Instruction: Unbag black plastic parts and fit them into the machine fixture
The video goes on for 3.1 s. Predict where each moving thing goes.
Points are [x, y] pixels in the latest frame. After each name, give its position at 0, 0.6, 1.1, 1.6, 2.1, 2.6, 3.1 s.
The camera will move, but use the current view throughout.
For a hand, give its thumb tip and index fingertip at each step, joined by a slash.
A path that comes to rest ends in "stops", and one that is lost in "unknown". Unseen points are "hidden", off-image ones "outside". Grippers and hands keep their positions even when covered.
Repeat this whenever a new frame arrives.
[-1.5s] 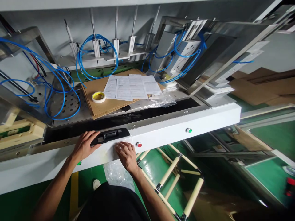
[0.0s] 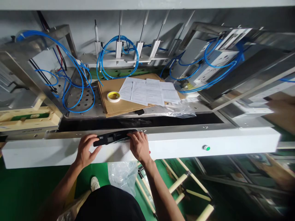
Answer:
clear plastic film: [116, 145] [120, 139] [119, 137] [120, 139] [120, 134] stops
left hand: [98, 142]/[98, 140] [99, 139]/[100, 141] [100, 140]/[101, 138] [106, 144]/[109, 136] [107, 144]/[112, 133] [107, 143]/[109, 132] [107, 139]/[107, 137]
right hand: [132, 137]/[126, 133] [146, 130]/[141, 125] [112, 142]/[111, 132] [111, 145]/[112, 133] [117, 142]/[111, 135] [112, 133]/[112, 131] [119, 146]/[116, 147]

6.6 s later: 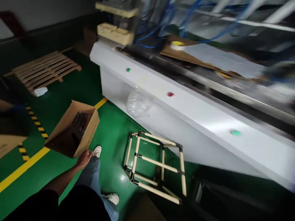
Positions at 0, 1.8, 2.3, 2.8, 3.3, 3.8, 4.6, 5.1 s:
black plastic switch panel: hidden [76, 126] [104, 118] [151, 89] [191, 72] [165, 69] [170, 72] [170, 77]
open cardboard box: [74, 130] [80, 123] [80, 123] [80, 123] [80, 123] hidden hidden hidden
clear plastic film: hidden [76, 126] [107, 107] [146, 73] [145, 55] [143, 69] hidden hidden
left hand: [98, 156]/[95, 155] [76, 128]/[75, 127] [97, 119]/[102, 115] [144, 68]/[144, 72] [139, 57]/[136, 55] [131, 66]/[131, 65] [147, 76]/[148, 77] [142, 69]/[138, 75]

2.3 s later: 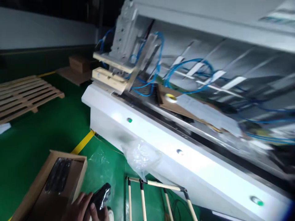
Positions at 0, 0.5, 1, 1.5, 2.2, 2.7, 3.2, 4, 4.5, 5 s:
black plastic switch panel: [97, 201] [167, 175] [211, 160] [175, 144] [178, 142] [177, 146] [172, 125] [114, 80] hidden hidden
clear plastic film: [98, 172] [158, 151] [143, 114] [139, 122] hidden hidden hidden hidden hidden hidden
left hand: [85, 204]/[92, 193] [156, 146]/[152, 146] [139, 117]/[134, 113] [127, 119]/[126, 117] [145, 130]/[145, 130] [139, 123]/[134, 127] [162, 136]/[160, 132] [107, 92]/[100, 87] [111, 115]/[109, 115] [108, 93]/[105, 91]

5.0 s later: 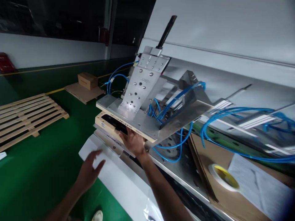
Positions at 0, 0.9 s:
left hand: [105, 160]/[102, 151] outside/[120, 207]

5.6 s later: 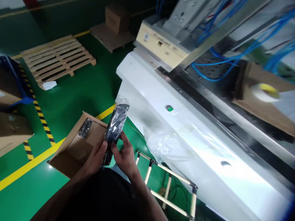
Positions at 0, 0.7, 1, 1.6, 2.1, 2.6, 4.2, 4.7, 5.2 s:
black plastic switch panel: [115, 132] [139, 141] [125, 142] [118, 142] [131, 152] [129, 153] [121, 157] [113, 145] [111, 145]
clear plastic film: [117, 123] [145, 134] [135, 141] [125, 145] [141, 147] [140, 150] [123, 156] [118, 148] [117, 152]
left hand: [106, 138]/[111, 137] [129, 160]/[128, 143] [113, 151]/[116, 143] [109, 144]/[113, 145] [124, 167]/[122, 157] [121, 166]/[121, 159] [113, 159]/[118, 158] [121, 154]/[115, 142] [119, 152]/[113, 139]
right hand: [111, 141]/[114, 128] [143, 154]/[140, 152] [154, 156]/[151, 158] [139, 173]/[134, 166] [157, 148]/[154, 147] [165, 154]/[168, 151] [169, 163]/[162, 145] [122, 173]/[119, 153] [124, 172]/[121, 156]

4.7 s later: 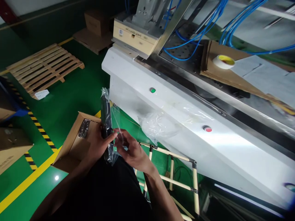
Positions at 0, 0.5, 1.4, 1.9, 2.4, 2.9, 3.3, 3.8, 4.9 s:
black plastic switch panel: [107, 126] [106, 125] [101, 120] [103, 135] [122, 138] [136, 142] [124, 128] [111, 124] [105, 126]
clear plastic film: [112, 126] [111, 129] [105, 119] [115, 131] [127, 139] [143, 135] [137, 126] [125, 124] [122, 118]
left hand: [115, 130]/[109, 124] [113, 128]/[106, 121] [109, 127]/[101, 119] [101, 131]/[109, 134] [91, 123]/[96, 124] [141, 140]/[139, 140] [125, 133]/[123, 129] [109, 132]/[106, 120] [106, 132]/[99, 123]
right hand: [117, 143]/[113, 129] [118, 142]/[114, 131] [116, 131]/[122, 122] [127, 130]/[121, 128] [145, 127]/[137, 126] [148, 135]/[137, 140] [157, 138]/[148, 136] [123, 149]/[136, 114] [135, 117]/[148, 104]

